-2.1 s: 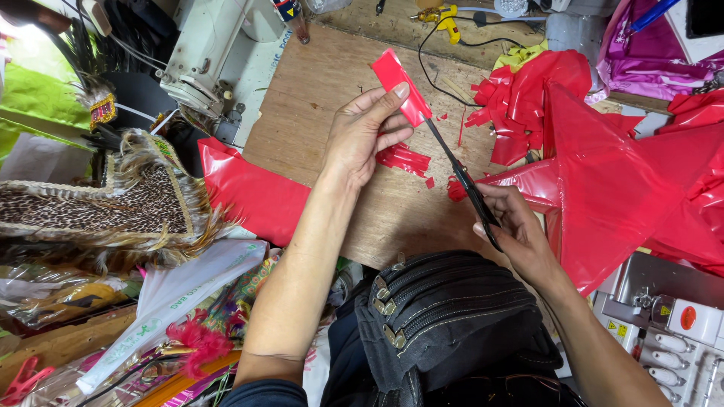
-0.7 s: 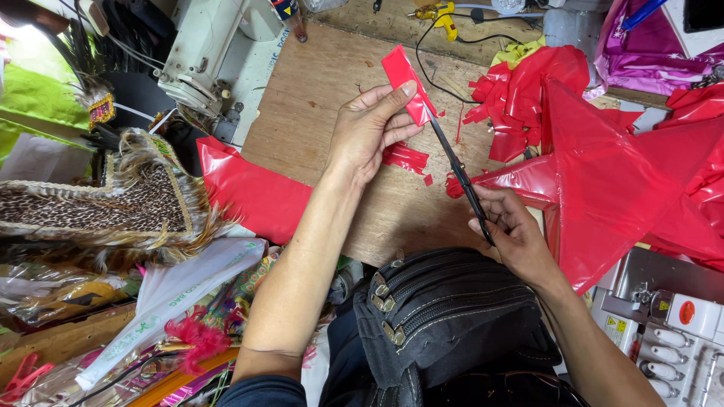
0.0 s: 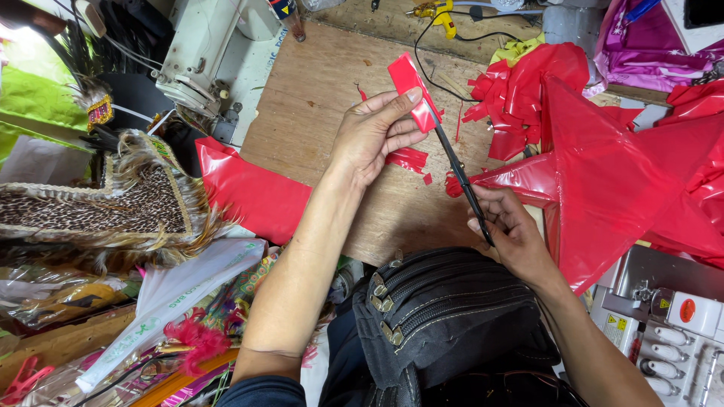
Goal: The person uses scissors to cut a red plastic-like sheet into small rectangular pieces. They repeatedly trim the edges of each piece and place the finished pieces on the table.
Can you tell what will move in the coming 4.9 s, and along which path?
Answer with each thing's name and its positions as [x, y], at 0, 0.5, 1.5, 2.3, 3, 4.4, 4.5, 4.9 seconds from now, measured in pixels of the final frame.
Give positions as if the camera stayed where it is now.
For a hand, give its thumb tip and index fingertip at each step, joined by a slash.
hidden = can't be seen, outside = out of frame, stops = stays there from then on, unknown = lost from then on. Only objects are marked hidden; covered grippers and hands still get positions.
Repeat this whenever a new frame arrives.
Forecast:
small folded red plastic piece: [414, 93] [420, 96] [433, 104] [432, 107] [419, 83] stops
left hand: [418, 93]/[417, 96] [415, 92]/[413, 93] [427, 100]/[424, 101] [424, 95]/[421, 95] [410, 76]/[407, 72] stops

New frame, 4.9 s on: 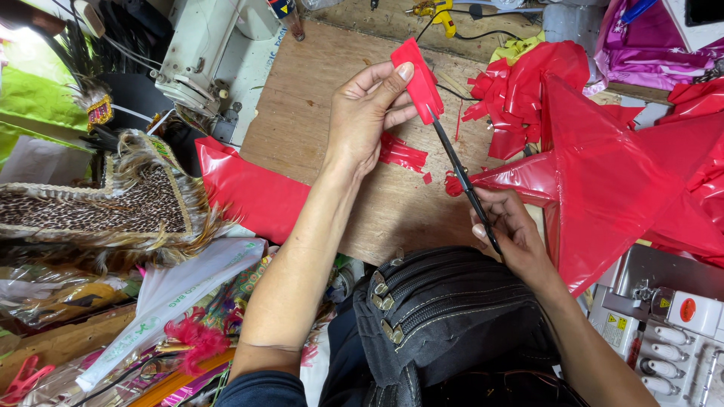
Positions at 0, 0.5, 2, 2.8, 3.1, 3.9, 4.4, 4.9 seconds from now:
small folded red plastic piece: [417, 80] [428, 92] [439, 98] [443, 106] [442, 106] [425, 74] stops
left hand: [407, 72]/[403, 68] [421, 83]/[416, 78] [428, 90]/[426, 82] [438, 93]/[436, 93] [437, 94]/[435, 92] [411, 75]/[410, 70] stops

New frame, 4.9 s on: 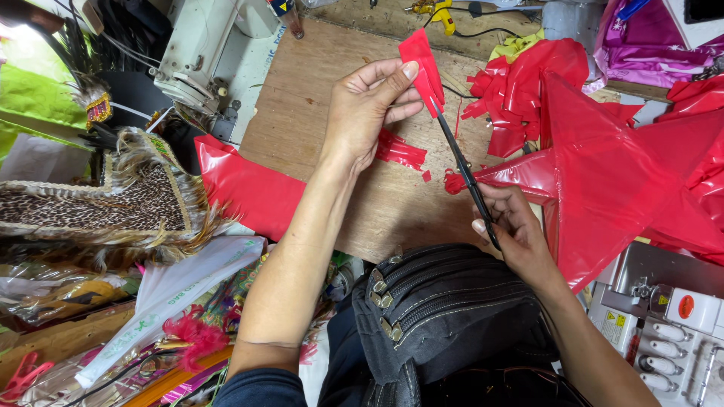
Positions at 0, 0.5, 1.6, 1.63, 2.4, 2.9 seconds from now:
left hand: [414, 71]/[409, 67] [411, 67]/[408, 62] [404, 61]/[401, 52] [406, 62]/[402, 53] [404, 64]/[401, 59] [408, 64]/[405, 58]

